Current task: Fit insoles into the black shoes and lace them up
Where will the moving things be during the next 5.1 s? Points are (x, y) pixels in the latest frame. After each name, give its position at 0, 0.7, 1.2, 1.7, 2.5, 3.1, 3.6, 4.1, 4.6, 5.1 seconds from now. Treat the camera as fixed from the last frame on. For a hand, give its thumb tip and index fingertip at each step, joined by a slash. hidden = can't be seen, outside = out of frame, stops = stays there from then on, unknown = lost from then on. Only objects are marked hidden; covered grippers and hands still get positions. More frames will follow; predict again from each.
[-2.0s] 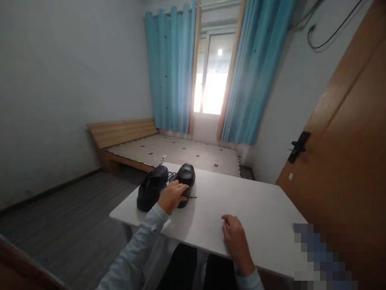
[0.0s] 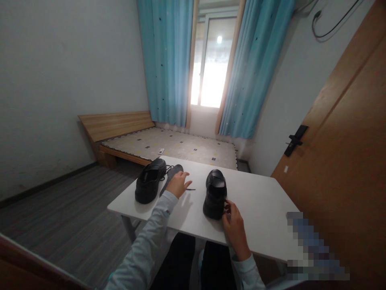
gray insole: (172, 177) (174, 178) (195, 175) (217, 197) (215, 216) (210, 216) (215, 217) (211, 224) (211, 217) (214, 207)
left hand: (191, 181)/(190, 176) (176, 188)/(176, 180) (195, 189)/(194, 182) (222, 223)/(221, 207) (206, 175)/(210, 167) (207, 179)/(215, 180) (212, 179)/(219, 178) (218, 185)/(218, 188) (219, 189)/(220, 191) (218, 190)/(216, 192)
right hand: (226, 212)/(225, 202) (226, 212)/(224, 202) (226, 211)/(225, 202) (226, 202)/(232, 183) (218, 201)/(212, 191) (224, 186)/(219, 177) unknown

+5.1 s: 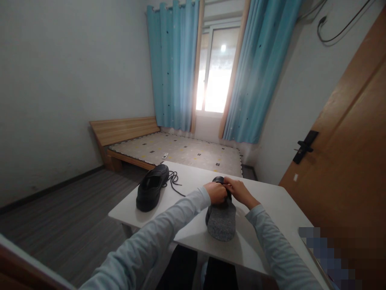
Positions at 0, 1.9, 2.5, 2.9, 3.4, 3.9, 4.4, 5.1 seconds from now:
black shoe: (220, 202) (220, 205) (220, 206) (220, 207) (215, 203) (211, 202) stops
right hand: (225, 185)/(222, 185) (225, 184)/(223, 187) (236, 194)/(233, 189) (216, 217)/(221, 207) (213, 216)/(214, 213) (211, 214)/(216, 218) (206, 212)/(211, 213) (216, 186)/(211, 186)

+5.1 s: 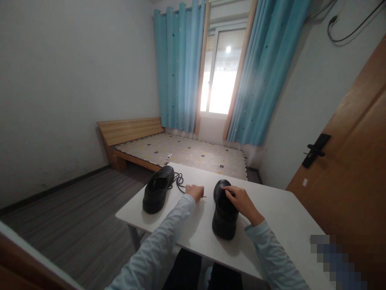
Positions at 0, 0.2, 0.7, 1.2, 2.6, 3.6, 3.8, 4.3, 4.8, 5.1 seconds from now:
black shoelace: (180, 182) (182, 181) (185, 180) (185, 180) (185, 179) (186, 180) stops
left hand: (200, 196)/(202, 197) (208, 188)/(208, 188) (214, 177)/(216, 176) (215, 182)/(217, 181) (216, 185)/(218, 185) (221, 181)/(222, 180) (225, 183)/(228, 183) (233, 183)/(235, 183) (232, 188)/(234, 188) (232, 188)/(234, 189)
right hand: (227, 191)/(221, 190) (225, 190)/(223, 197) (225, 182)/(224, 184) (221, 182)/(222, 185) (223, 183)/(220, 185) (224, 183)/(223, 185) (229, 181)/(228, 183) (234, 187)/(236, 182) (241, 191)/(240, 186) (242, 191)/(240, 187)

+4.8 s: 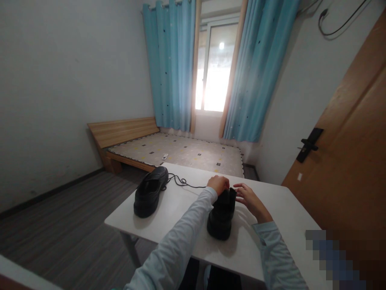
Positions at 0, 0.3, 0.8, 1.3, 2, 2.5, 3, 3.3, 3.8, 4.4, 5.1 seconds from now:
black shoelace: (182, 181) (181, 181) (182, 181) (185, 182) (187, 182) (206, 185) (212, 180) (215, 177) (233, 183) (231, 186) (217, 179)
left hand: (227, 188)/(229, 188) (226, 188)/(229, 189) (228, 188)/(230, 189) (231, 189)/(234, 185) (211, 187)/(209, 188) (189, 182)/(189, 182) (211, 172)/(212, 174) (218, 172)/(216, 170) (189, 174)/(190, 176) (203, 197)/(203, 195) (195, 149)/(193, 151)
right hand: (236, 191)/(235, 186) (237, 192)/(235, 187) (237, 191)/(235, 188) (232, 190)/(235, 193) (241, 187)/(246, 190) (272, 187)/(277, 188) (239, 172)/(240, 175) (223, 173)/(223, 176) (250, 170)/(251, 172) (247, 175)/(247, 177) (234, 167)/(233, 167)

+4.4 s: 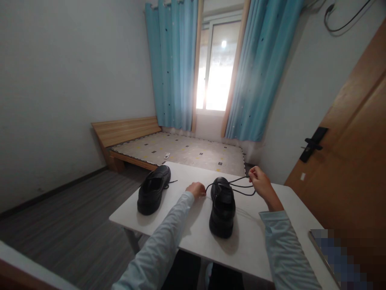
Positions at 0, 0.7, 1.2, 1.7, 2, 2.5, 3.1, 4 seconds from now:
black shoelace: (233, 185) (221, 177) (233, 181) (233, 180) (233, 181) (230, 174) (228, 172) (229, 171)
left hand: (206, 196)/(206, 194) (199, 148)/(197, 150) (234, 168)/(230, 169) (236, 168)/(233, 166) (235, 167)/(233, 167) (238, 144)/(235, 144) (234, 114)/(234, 115) (240, 118)/(240, 116)
right hand: (250, 174)/(250, 176) (237, 166)/(237, 166) (235, 165)/(238, 164) (233, 167)/(236, 167) (233, 167)/(236, 167) (233, 179)/(235, 181) (237, 173)/(237, 176) (232, 178)/(232, 174)

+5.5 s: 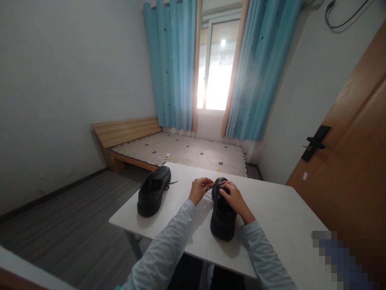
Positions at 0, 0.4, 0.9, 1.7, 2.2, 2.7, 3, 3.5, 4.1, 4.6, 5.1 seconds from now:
black shoelace: (213, 187) (214, 187) (215, 185) (216, 186) (217, 186) (213, 185) (211, 185) (224, 185) (233, 187) stops
left hand: (213, 185)/(214, 183) (215, 187)/(216, 186) (215, 187)/(216, 183) (216, 185)/(214, 184) (218, 188)/(216, 186) (206, 184)/(210, 183) (204, 179)/(206, 178) (213, 183)/(214, 176) (219, 190)/(222, 185) (225, 198)/(234, 194) (224, 196)/(231, 195)
right hand: (221, 189)/(220, 189) (223, 186)/(219, 186) (221, 190)/(218, 187) (220, 189)/(218, 187) (223, 190)/(220, 189) (226, 186)/(225, 188) (229, 185)/(229, 187) (244, 179)/(244, 181) (280, 177)/(278, 179) (278, 177)/(277, 178) (250, 185)/(253, 186)

